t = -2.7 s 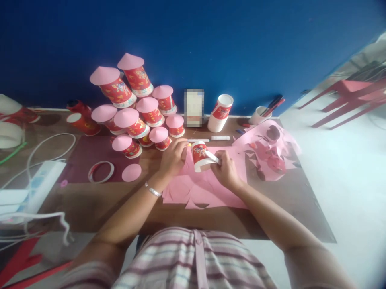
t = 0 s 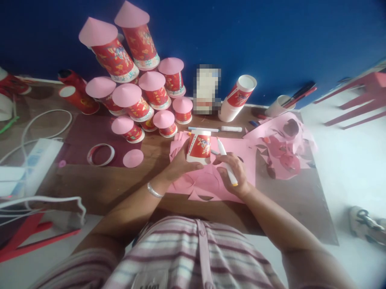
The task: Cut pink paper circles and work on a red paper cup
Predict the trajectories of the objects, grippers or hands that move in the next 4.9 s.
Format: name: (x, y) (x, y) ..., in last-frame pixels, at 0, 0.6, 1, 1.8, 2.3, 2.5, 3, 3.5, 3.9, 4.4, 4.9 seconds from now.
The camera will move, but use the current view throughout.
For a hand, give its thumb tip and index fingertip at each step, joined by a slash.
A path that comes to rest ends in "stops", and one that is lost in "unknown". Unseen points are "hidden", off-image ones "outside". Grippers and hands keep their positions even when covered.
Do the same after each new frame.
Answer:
white marker with orange end: (227, 163) (240, 166) (238, 161) (237, 185) (234, 184) stops
left hand: (204, 165)/(201, 139) (201, 160)/(203, 141) (205, 165)/(204, 145) (208, 170)/(203, 144) stops
right hand: (217, 169)/(214, 158) (231, 168)/(224, 159) (224, 157)/(219, 155) (217, 170)/(217, 170) (213, 169)/(215, 171) stops

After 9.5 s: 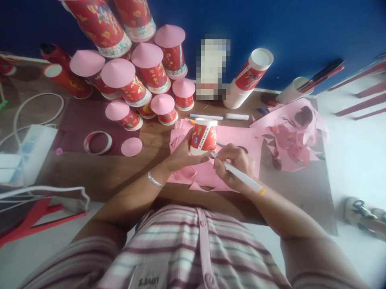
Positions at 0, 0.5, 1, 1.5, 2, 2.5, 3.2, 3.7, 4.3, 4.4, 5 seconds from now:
white marker with orange end: (239, 173) (239, 174) (242, 168) (245, 165) (240, 168) (241, 170) stops
left hand: (211, 159)/(206, 134) (212, 160)/(207, 133) (212, 158)/(208, 134) (202, 154)/(203, 129) (208, 159)/(207, 128) stops
right hand: (215, 157)/(219, 161) (217, 157)/(219, 162) (217, 157)/(220, 162) (223, 155)/(227, 152) (216, 156)/(219, 154) (216, 157)/(220, 156) (217, 158)/(219, 160) stops

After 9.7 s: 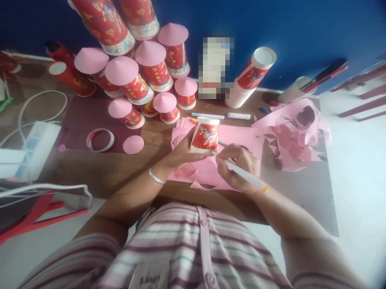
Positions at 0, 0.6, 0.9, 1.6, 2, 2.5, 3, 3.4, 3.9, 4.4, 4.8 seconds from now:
white marker with orange end: (242, 173) (245, 168) (246, 161) (250, 164) (245, 165) (245, 166) (242, 170) (241, 171) stops
left hand: (208, 158)/(210, 132) (208, 158)/(210, 133) (209, 159)/(210, 133) (207, 146)/(210, 125) (209, 156)/(211, 134) (208, 154)/(209, 131) (206, 155)/(208, 132) (208, 156)/(208, 132) stops

